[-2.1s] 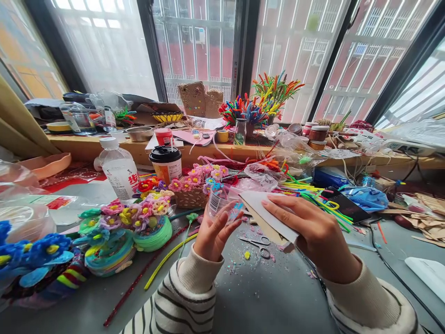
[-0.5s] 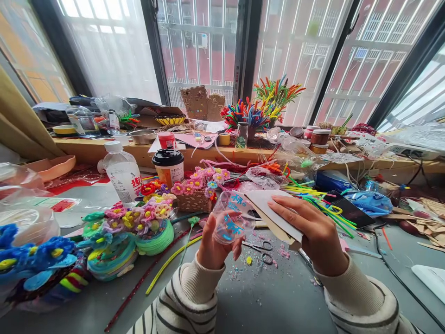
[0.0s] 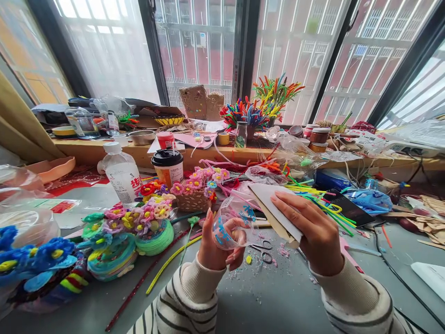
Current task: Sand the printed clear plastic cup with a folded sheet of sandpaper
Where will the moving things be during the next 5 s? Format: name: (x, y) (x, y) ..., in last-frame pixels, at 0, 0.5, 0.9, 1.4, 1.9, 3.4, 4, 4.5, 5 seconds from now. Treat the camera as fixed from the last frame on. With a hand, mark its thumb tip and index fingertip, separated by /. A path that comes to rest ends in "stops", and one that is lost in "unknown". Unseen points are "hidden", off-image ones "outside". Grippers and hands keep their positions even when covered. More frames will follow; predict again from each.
clear plastic cup with blue print: (234, 223) (242, 226) (240, 221) (249, 223) (245, 218) (243, 218) (242, 213) (237, 212) (240, 217)
folded sheet of sandpaper: (274, 212) (267, 217) (269, 218) (286, 202) (291, 197) (271, 212) (286, 202) (273, 212) (270, 210)
left hand: (211, 210)/(247, 230) (239, 234)/(246, 215) (245, 229)/(238, 204) (247, 242)/(238, 205) (248, 236)/(232, 203) (241, 238)/(233, 200) (245, 234)/(227, 199) (229, 212)/(220, 198) (236, 225)/(231, 201)
right hand: (285, 217)/(272, 201) (286, 214)/(269, 198) (281, 219)/(269, 203) (295, 212)/(279, 195) (308, 207)/(294, 186) (288, 216)/(274, 200) (300, 209)/(282, 192) (288, 217)/(271, 201) (283, 215)/(268, 200)

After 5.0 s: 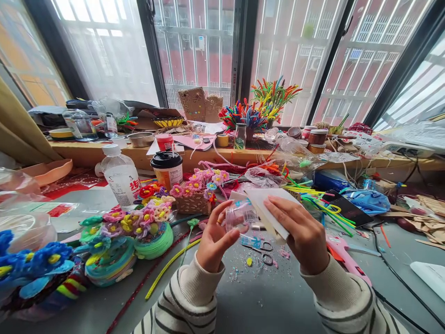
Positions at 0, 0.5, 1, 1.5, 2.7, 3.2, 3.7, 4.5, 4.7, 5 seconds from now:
clear plastic cup with blue print: (241, 219) (242, 221) (245, 226) (243, 224) (241, 226) (242, 229) (228, 213) (232, 212) (232, 214) (227, 209)
folded sheet of sandpaper: (270, 212) (286, 213) (272, 211) (280, 209) (276, 217) (275, 211) (278, 213) (267, 222) stops
left hand: (237, 227)/(231, 203) (239, 238)/(232, 208) (238, 245)/(233, 211) (227, 232)/(230, 203) (237, 244)/(234, 208) (226, 240)/(231, 205) (202, 212)/(235, 211) (217, 214)/(228, 201) (228, 218)/(225, 199) (234, 220)/(219, 200)
right hand: (283, 217)/(268, 202) (289, 221)/(279, 202) (284, 224)/(273, 205) (293, 216)/(281, 198) (285, 226)/(273, 207) (288, 220)/(277, 201) (291, 218)/(279, 199) (281, 223)/(266, 207) (279, 222)/(263, 208) (275, 226)/(261, 211)

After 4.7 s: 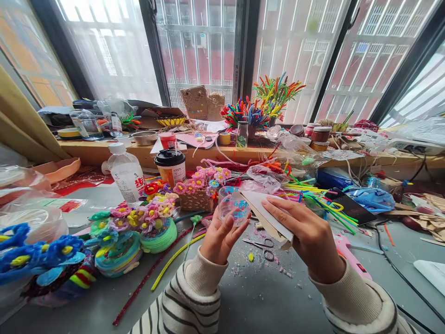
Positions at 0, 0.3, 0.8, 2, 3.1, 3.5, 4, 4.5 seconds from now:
clear plastic cup with blue print: (234, 210) (229, 205) (228, 205) (230, 206) (226, 206) stops
left hand: (229, 214)/(227, 196) (235, 216)/(221, 196) (233, 214)/(218, 196) (233, 217)/(219, 197) (228, 212)/(217, 195) stops

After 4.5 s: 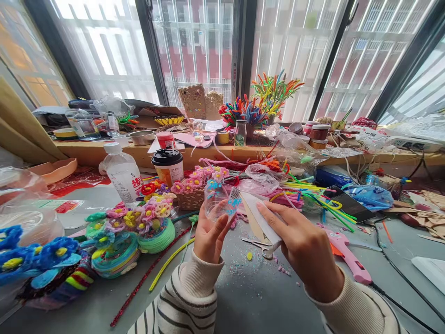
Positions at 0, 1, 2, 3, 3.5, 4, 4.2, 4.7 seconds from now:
folded sheet of sandpaper: (260, 219) (258, 229) (260, 224) (259, 223) (258, 226) (256, 228) (273, 212) (265, 218)
left hand: (227, 213)/(212, 197) (224, 212)/(211, 197) (227, 215)/(212, 197) (223, 215)/(210, 196) (218, 211)/(215, 195) (222, 213)/(214, 196) (215, 210)/(216, 196) (214, 208)/(225, 198)
right hand: (279, 226)/(258, 208) (282, 235)/(256, 212) (281, 233)/(259, 212) (285, 226)/(264, 207) (283, 225)/(259, 208) (278, 227)/(257, 209) (294, 219)/(268, 199) (290, 224)/(260, 204)

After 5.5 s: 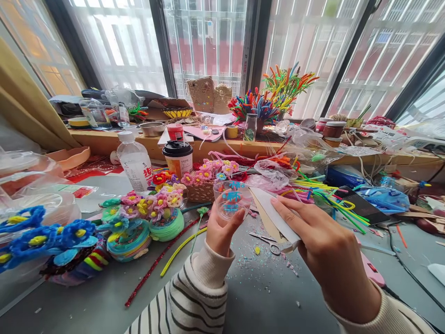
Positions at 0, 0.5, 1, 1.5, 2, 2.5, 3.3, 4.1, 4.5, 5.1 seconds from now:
folded sheet of sandpaper: (274, 217) (271, 219) (273, 216) (272, 218) (273, 220) (273, 216) (273, 216) (284, 218) (269, 228) (273, 218)
left hand: (244, 208)/(230, 194) (245, 209)/(227, 194) (246, 212)/(222, 194) stops
right hand: (299, 220)/(275, 201) (292, 222)/(270, 203) (288, 221)/(270, 203) (290, 222)/(269, 205) (291, 224)/(271, 205) (293, 221)/(272, 204) (293, 221)/(273, 203) (301, 223)/(280, 202) (295, 223)/(275, 204) (302, 220)/(277, 203)

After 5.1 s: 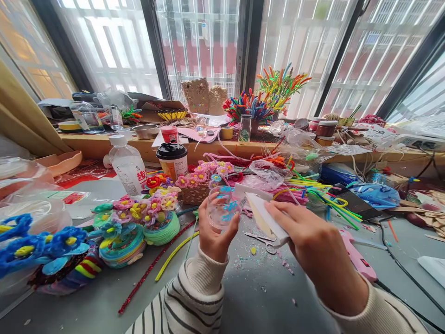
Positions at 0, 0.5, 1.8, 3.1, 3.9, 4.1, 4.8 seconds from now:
clear plastic cup with blue print: (225, 206) (224, 206) (226, 207) (227, 200) (227, 202) (230, 198) (235, 179)
folded sheet of sandpaper: (266, 218) (263, 221) (264, 232) (291, 198) (276, 205) (271, 206) (305, 193)
left hand: (239, 214)/(215, 196) (238, 214)/(215, 196) (243, 217)/(216, 196) (229, 209)/(229, 199) (236, 215)/(224, 196) (237, 212)/(223, 192) (249, 191)/(235, 176)
right hand: (294, 220)/(270, 203) (291, 222)/(269, 203) (286, 228)/(268, 205) (322, 210)/(292, 186) (293, 214)/(273, 195) (299, 212)/(276, 193) (323, 196)/(301, 177)

